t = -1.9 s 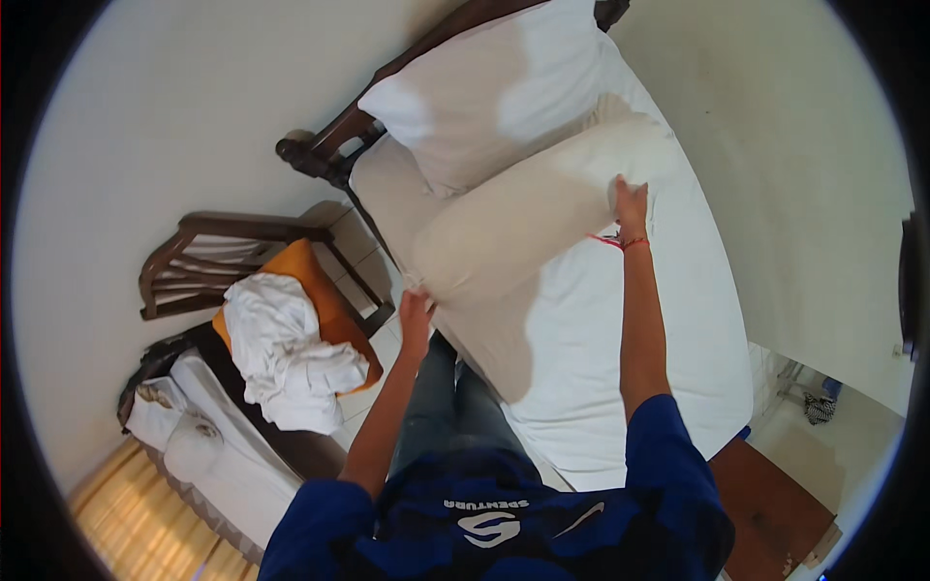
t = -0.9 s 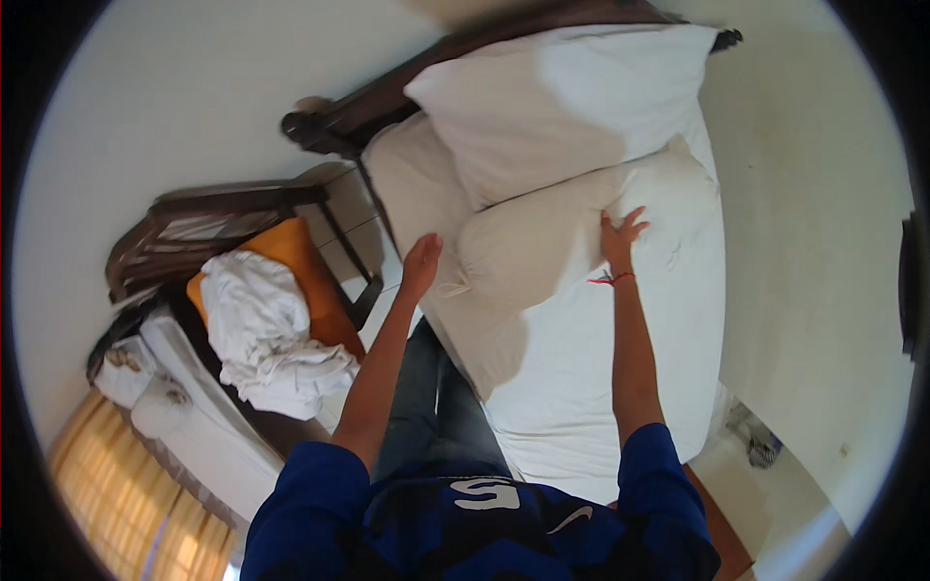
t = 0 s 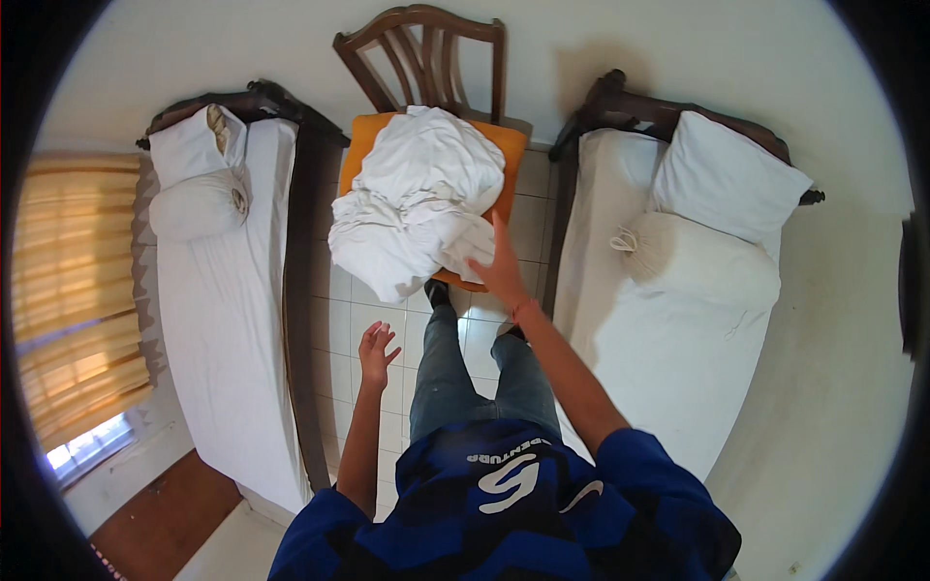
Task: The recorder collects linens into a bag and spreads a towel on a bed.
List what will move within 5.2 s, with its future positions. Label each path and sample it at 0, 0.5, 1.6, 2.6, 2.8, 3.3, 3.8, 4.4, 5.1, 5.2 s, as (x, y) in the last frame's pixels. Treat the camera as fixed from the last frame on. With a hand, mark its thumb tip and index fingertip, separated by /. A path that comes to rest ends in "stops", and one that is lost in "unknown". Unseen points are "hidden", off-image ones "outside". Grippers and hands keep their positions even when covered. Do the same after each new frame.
crumpled white linen bundle: (414, 200) (399, 190) (405, 195) (383, 208) (392, 179) (395, 183) (404, 190) (404, 190) hidden hidden
left hand: (384, 328)/(381, 323) (392, 249)/(380, 261) (375, 265)/(379, 270) (388, 237)/(385, 232) (401, 217)/(403, 210) (383, 298)/(386, 299) (440, 445)/(452, 444) (406, 525)/(409, 516) (449, 512)/(459, 505) (458, 509)/(468, 502)
right hand: (465, 260)/(496, 212) (466, 235)/(459, 207) (446, 177)/(461, 145) (397, 247)/(412, 202) (409, 235)/(419, 188) (430, 228)/(437, 187) (491, 347)/(495, 324) (399, 424)/(403, 410) (339, 531)/(339, 523) (344, 547)/(345, 540)

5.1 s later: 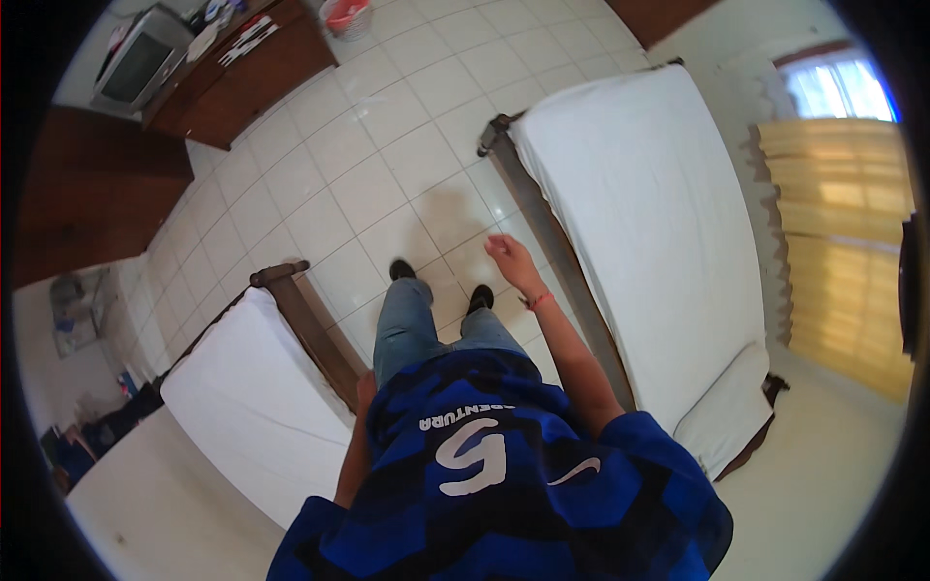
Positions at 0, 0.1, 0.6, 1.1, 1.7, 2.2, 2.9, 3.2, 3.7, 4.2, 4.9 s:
wooden desk drawer: (259, 41) (259, 41) (259, 41) (259, 41) (259, 41) (259, 41) (264, 55) (264, 54) (266, 60) (274, 65) (267, 62)
left hand: (381, 360)/(377, 364) (375, 365)/(371, 369) (267, 193)/(278, 199) (277, 220)/(279, 227) (209, 117)/(217, 126) (235, 54)/(243, 61) (232, 59)/(241, 70) unknown
right hand: (488, 247)/(491, 242) (458, 210)/(461, 206) (444, 222)/(452, 228) (349, 84)/(361, 87) (300, 98)/(315, 103) (265, 49)/(273, 52) (264, 57)/(267, 61) (264, 55)/(267, 59) (267, 60)/(271, 64) (276, 67)/(279, 70) (269, 65)/(271, 69)

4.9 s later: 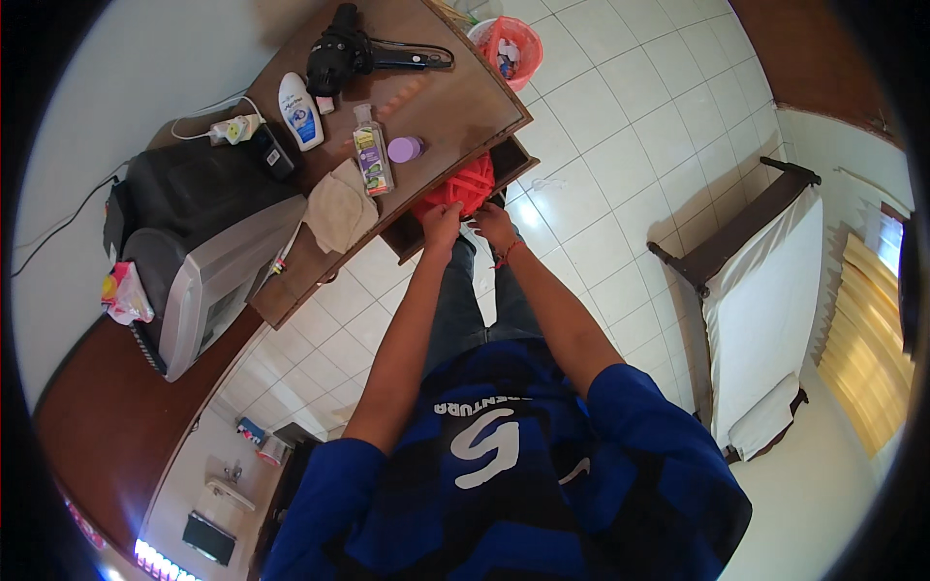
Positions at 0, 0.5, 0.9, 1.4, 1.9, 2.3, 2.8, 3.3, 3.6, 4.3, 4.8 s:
red tote bag: (459, 189) (461, 230) (455, 247) (460, 254) (496, 275) (576, 304) (618, 400) (659, 423) (669, 437) (656, 512) (659, 495)
wooden desk drawer: (462, 198) (496, 164) (485, 163) (458, 177) (438, 191) (438, 191) (438, 191) hidden hidden hidden hidden
left hand: (461, 200)/(459, 211) (445, 282)/(451, 275) (428, 315)/(435, 293) (418, 332)/(430, 306) (409, 304)/(431, 294) (497, 284)/(496, 279) (650, 412)/(646, 398) (670, 418)/(683, 400) (690, 435)/(705, 437) (682, 488)/(693, 483) (677, 491)/(677, 487)
right hand: (472, 208)/(471, 207) (470, 232)/(470, 213) (458, 224)/(454, 209) (462, 212)/(449, 205) (552, 315)/(528, 285) (582, 409)/(597, 398) (624, 453)/(631, 450) (656, 482)/(661, 480) (666, 486)/(671, 484) (672, 516)/(673, 514) (666, 523)/(668, 522)

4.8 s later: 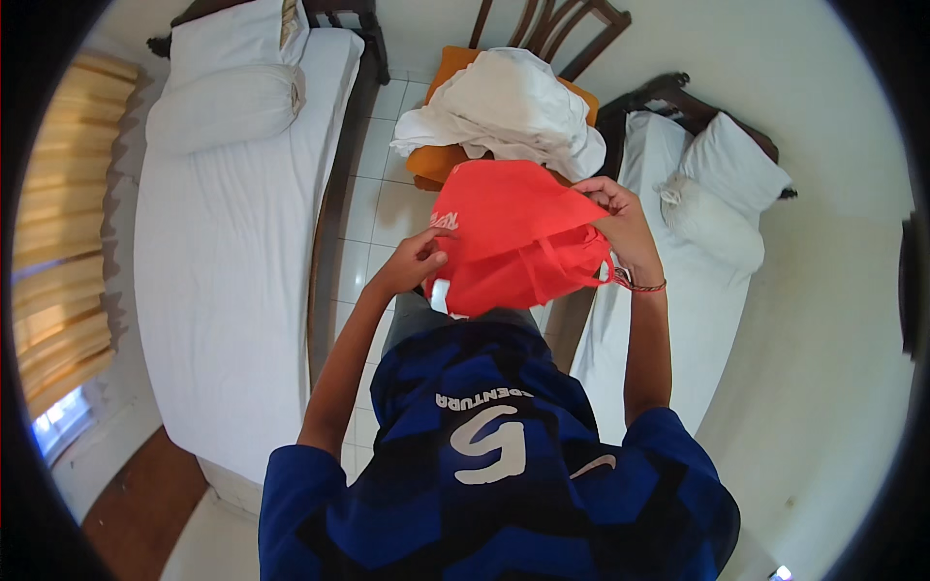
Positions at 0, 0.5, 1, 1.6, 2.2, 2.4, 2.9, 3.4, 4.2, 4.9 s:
white linen cloth: hidden hidden hidden (495, 103) (582, 146) (524, 205) (379, 227) (453, 250) (495, 147) hidden
small white linen cloth: hidden hidden hidden hidden hidden hidden hidden hidden (517, 113) (447, 145)
red tote bag: (516, 235) (525, 157) (446, 212) (450, 167) (424, 152) (420, 123) (364, 136) (429, 248) (478, 145) (509, 88)
left hand: (455, 264)/(453, 233) (407, 152)/(410, 157) (415, 304)/(411, 306) (375, 236)/(369, 229) (370, 188)/(350, 168) (384, 191)/(360, 153) (402, 268)/(382, 212) (366, 309)/(370, 231) (364, 206)/(367, 151) (454, 123)/(438, 72)
right hand: (573, 213)/(567, 196) (602, 108)/(592, 91) (518, 190)/(501, 179) (511, 118)/(516, 73) (607, 118)/(564, 100) (529, 166)/(496, 167) (374, 168)/(389, 159) (476, 266)/(478, 242) (525, 110)/(543, 88) (458, 208)/(427, 206)

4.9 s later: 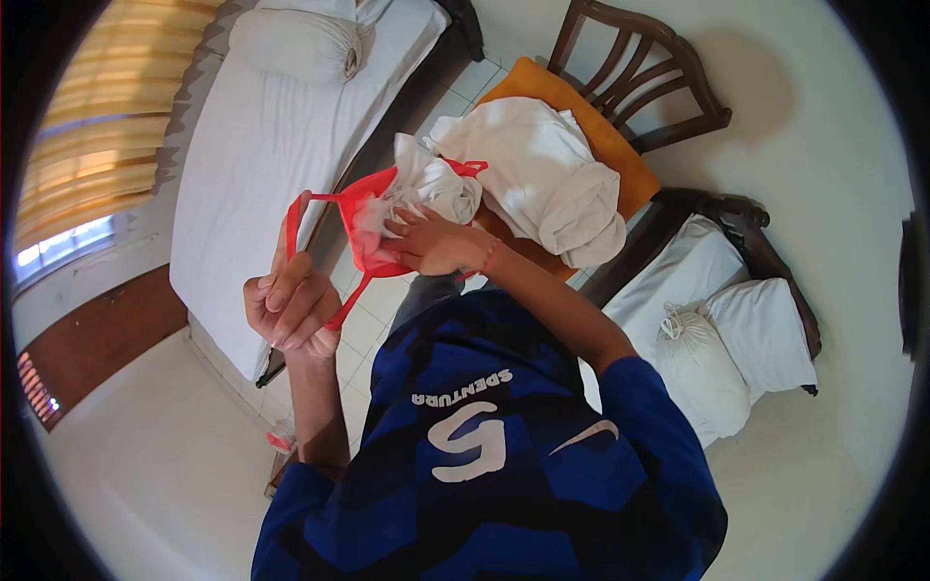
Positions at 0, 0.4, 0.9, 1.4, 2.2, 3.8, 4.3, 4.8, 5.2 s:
crumpled white linen bundle: (541, 171) (541, 171) (541, 171) (541, 171) (541, 171) (541, 171) (559, 173) (511, 218) (495, 217)
small white linen cloth: (424, 189) (412, 216) (429, 194) hidden hidden hidden hidden hidden hidden
white linen cloth: (559, 196) (559, 196) (594, 185) (440, 202) (478, 202) (438, 225) (423, 249) hidden hidden
red tote bag: (385, 218) (395, 227) (410, 205) (377, 220) (448, 225) (433, 249) (414, 263) (407, 295) (415, 245)
left hand: (268, 280)/(308, 196) (239, 291)/(274, 210) (261, 294)/(294, 210) (267, 272)/(320, 186) (317, 312)/(380, 208) (286, 369)/(328, 278) (279, 369)/(314, 283) (346, 340)/(393, 253) (333, 315)/(379, 241)
right hand: (399, 257)/(379, 240) (496, 222)/(496, 193) (646, 212)/(652, 181) (442, 264)/(423, 222) (507, 233)/(513, 196) (452, 252)/(447, 244) (596, 190)/(604, 176) (424, 276)/(410, 252) (461, 246)/(472, 210)

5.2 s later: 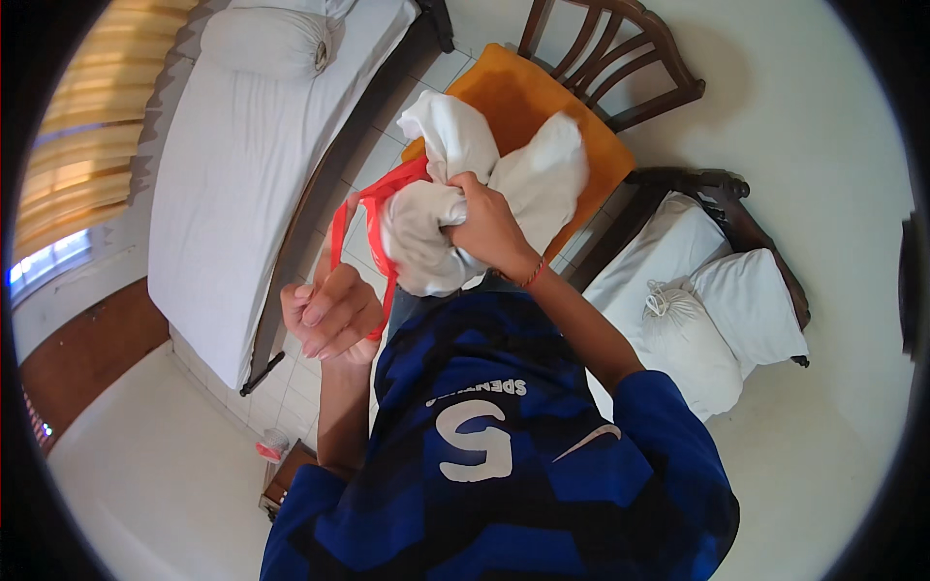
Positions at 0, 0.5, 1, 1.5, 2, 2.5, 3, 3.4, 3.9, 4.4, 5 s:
crumpled white linen bundle: (472, 193) (512, 170) (512, 150) (469, 138) (441, 110) (432, 146) (426, 169) (416, 166) (426, 181) (426, 192) (524, 227)
red tote bag: (389, 215) (447, 189) (444, 179) (421, 181) (421, 199) (425, 172) (402, 163) (398, 168) (419, 169) (419, 216) (512, 191)
left hand: (305, 294)/(352, 213) (322, 241)/(388, 181) (357, 227)/(408, 172) (312, 252)/(370, 183) (308, 235)/(351, 172) (287, 251)/(329, 189) (280, 242)/(314, 183) (267, 281)/(318, 198) (332, 291)/(393, 221) (202, 322)/(265, 234) (326, 256)/(318, 244)
right hand: (439, 225)/(449, 187) (443, 185)/(442, 176) (514, 188)/(522, 178) (446, 217)/(438, 200) (457, 180)/(451, 160) (414, 212)/(403, 195) (395, 243)/(398, 238) (464, 175)/(467, 160) (409, 255)/(398, 248) (518, 175)/(528, 173) (722, 213)/(718, 215)

